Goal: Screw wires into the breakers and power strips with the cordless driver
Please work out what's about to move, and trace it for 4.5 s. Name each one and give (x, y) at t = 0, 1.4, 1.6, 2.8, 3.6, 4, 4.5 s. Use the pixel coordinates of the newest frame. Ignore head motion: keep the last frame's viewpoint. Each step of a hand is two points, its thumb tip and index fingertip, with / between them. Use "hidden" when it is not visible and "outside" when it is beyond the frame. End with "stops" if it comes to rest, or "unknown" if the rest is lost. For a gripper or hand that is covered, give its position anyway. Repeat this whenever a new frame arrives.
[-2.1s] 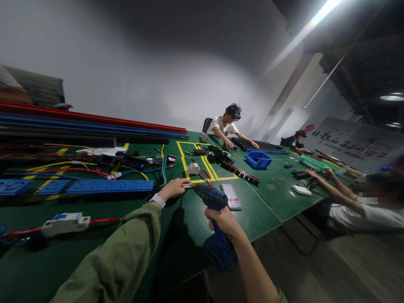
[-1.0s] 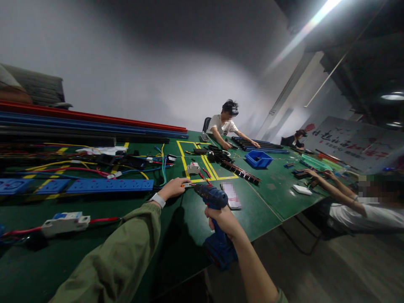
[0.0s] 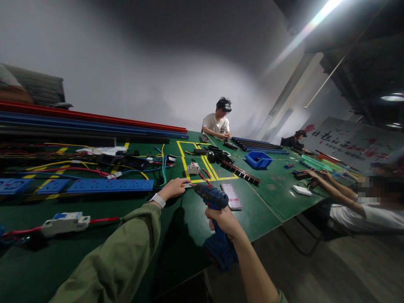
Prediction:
blue cordless driver: (217, 220) (216, 219) (216, 220) hidden (268, 196) stops

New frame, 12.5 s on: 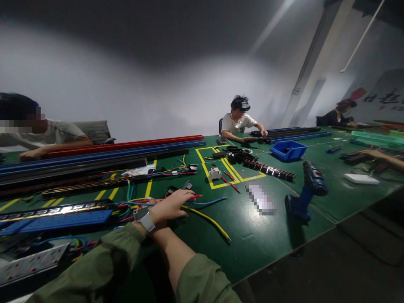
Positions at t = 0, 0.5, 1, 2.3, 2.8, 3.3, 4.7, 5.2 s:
copper busbar strip with colored wires: (129, 205) (126, 201) (125, 198) (131, 196) stops
left hand: (187, 214)/(196, 198) (184, 195)/(190, 194) (184, 190)/(187, 188) (186, 189)/(185, 190) (189, 183)/(188, 184) (194, 189)/(192, 190) (195, 192)/(197, 191) (195, 192)/(197, 191)

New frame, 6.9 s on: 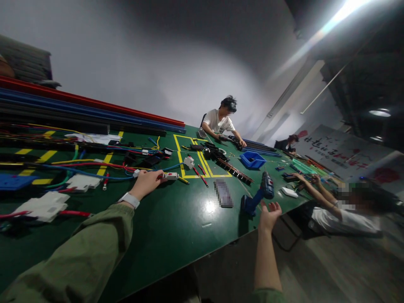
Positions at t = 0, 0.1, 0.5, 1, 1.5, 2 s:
blue cordless driver: (258, 196) (259, 196) (260, 194) (215, 210) (186, 219) (185, 217)
right hand: (263, 200)/(273, 200) (260, 194)/(270, 192) (256, 184)/(256, 185) (208, 197)/(207, 197) (174, 209)/(173, 202) (170, 209)/(172, 205)

